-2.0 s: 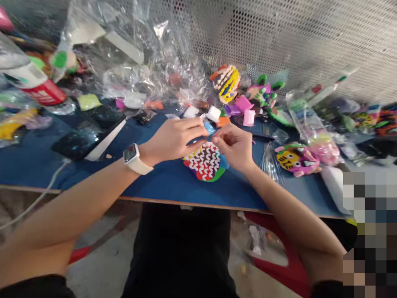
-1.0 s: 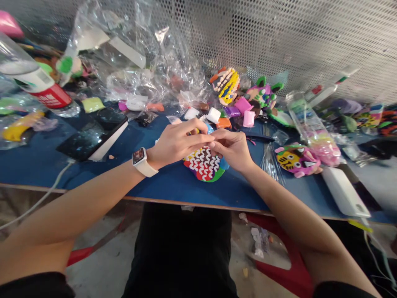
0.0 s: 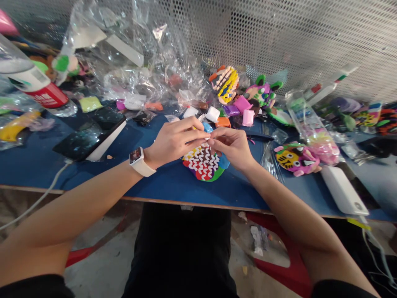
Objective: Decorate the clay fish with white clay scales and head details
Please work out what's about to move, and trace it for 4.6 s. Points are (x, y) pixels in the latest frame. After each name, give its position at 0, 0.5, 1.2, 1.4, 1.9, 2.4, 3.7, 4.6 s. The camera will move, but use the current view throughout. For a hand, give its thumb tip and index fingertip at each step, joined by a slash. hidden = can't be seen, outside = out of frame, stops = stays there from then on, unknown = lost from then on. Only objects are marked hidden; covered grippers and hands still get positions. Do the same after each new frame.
small white clay scale: (208, 139) (208, 138) (210, 137) (209, 136) (211, 137) (210, 138) (214, 148) (215, 174)
right hand: (206, 143)/(208, 140) (208, 139)/(208, 143) (208, 139)/(210, 141) (210, 137)/(211, 139) (209, 141)/(211, 140) (208, 139)/(208, 141) (211, 153)/(214, 149) (217, 176)/(216, 179)

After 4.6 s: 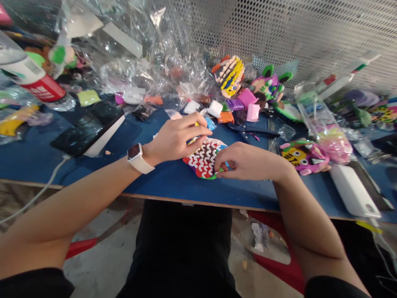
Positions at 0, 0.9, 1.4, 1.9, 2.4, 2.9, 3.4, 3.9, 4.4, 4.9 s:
lump of white clay: (155, 136) (155, 136) (155, 136) (155, 136) (159, 139) (190, 129) (207, 140) (192, 133) (180, 128) (192, 131)
small white clay scale: hidden hidden hidden hidden hidden hidden hidden (247, 108) (227, 120) (222, 125)
left hand: (204, 138)/(210, 136) (205, 139)/(210, 137) (206, 138)/(210, 137) (205, 137)/(210, 136) (155, 135)/(166, 136) (196, 136)/(197, 122) (216, 146)/(213, 138) (179, 133)/(173, 137) (185, 130)/(191, 130) (167, 138)/(160, 140)
right hand: (217, 174)/(217, 177) (219, 171)/(217, 176) (221, 167)/(218, 174) (221, 168)/(215, 174) (217, 159)/(215, 164) (210, 146)/(203, 137) (211, 143)/(203, 141) (252, 105)/(245, 104) (225, 121)/(223, 119) (218, 127)/(217, 123)

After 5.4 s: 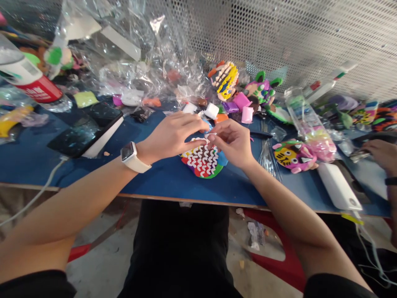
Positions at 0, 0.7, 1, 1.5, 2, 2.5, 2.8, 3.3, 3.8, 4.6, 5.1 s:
dark blue pliers: (260, 135) (260, 135) (260, 135) (260, 135) (260, 135) (260, 135) (260, 135) (260, 135) (260, 135) (244, 134) (278, 107)
lump of white clay: (205, 137) (197, 129) (147, 152) (146, 150) (170, 141) (208, 129) (195, 126) (169, 139) (172, 140) hidden hidden
small white clay scale: (210, 136) (235, 116) (224, 125) (220, 129) (217, 126) (211, 131) (223, 124) (221, 122) (220, 122) hidden hidden
left hand: (205, 140)/(206, 132) (200, 132)/(203, 133) unknown
right hand: (207, 137)/(213, 135) (232, 116)/(233, 120) (224, 122)/(226, 125) (218, 127)/(220, 130) (218, 124)/(215, 125) (210, 133)/(212, 131) (222, 122)/(225, 124) (222, 119)/(219, 122) (219, 121)/(220, 122) (246, 131)/(244, 126) (273, 99)/(284, 101)

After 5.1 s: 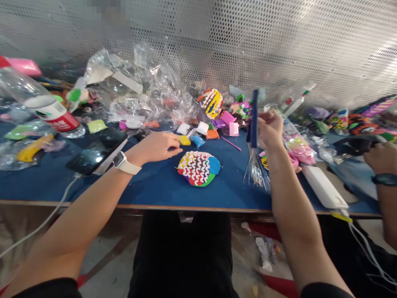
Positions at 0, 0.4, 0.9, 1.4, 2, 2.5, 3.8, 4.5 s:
dark blue pliers: (254, 123) hidden hidden hidden (347, 113) hidden hidden hidden
left hand: (181, 150)/(176, 153) (183, 153)/(177, 157) (183, 153)/(177, 157) (182, 154)/(175, 158) (183, 152)/(180, 155) (199, 153)/(202, 148) stops
right hand: (251, 116)/(261, 117) (295, 126)/(298, 120) (303, 122)/(296, 126) (294, 118)/(298, 126) (278, 122)/(276, 125) (196, 148)/(201, 143) (199, 152)/(207, 147) (199, 153)/(208, 147)

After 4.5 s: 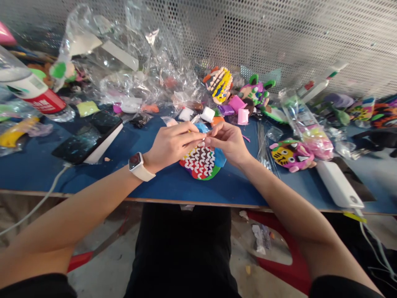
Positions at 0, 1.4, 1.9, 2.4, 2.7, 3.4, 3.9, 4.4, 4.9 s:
small white clay scale: (205, 140) (205, 138) (206, 138) (204, 140) (205, 139) (203, 136) (220, 152) (217, 172) (215, 175)
right hand: (204, 144)/(214, 137) (205, 142)/(212, 137) (204, 141)/(211, 137) (202, 145)/(209, 141) (203, 142)/(209, 140) (201, 139)/(209, 136) (219, 154)/(219, 153) (221, 170)/(218, 176) (218, 173)/(217, 179)

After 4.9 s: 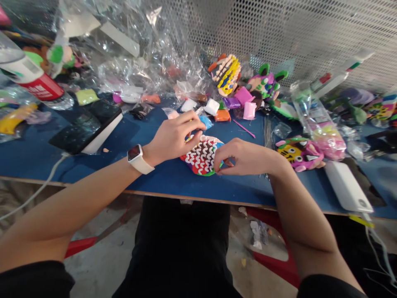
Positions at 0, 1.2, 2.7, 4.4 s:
lump of white clay: hidden hidden (188, 130) (170, 137)
left hand: (201, 132)/(204, 132) (201, 133)/(203, 133) (190, 137)/(192, 131) (169, 138)/(166, 139)
right hand: (219, 169)/(217, 175) (220, 166)/(218, 172) (206, 142)/(204, 139) unknown

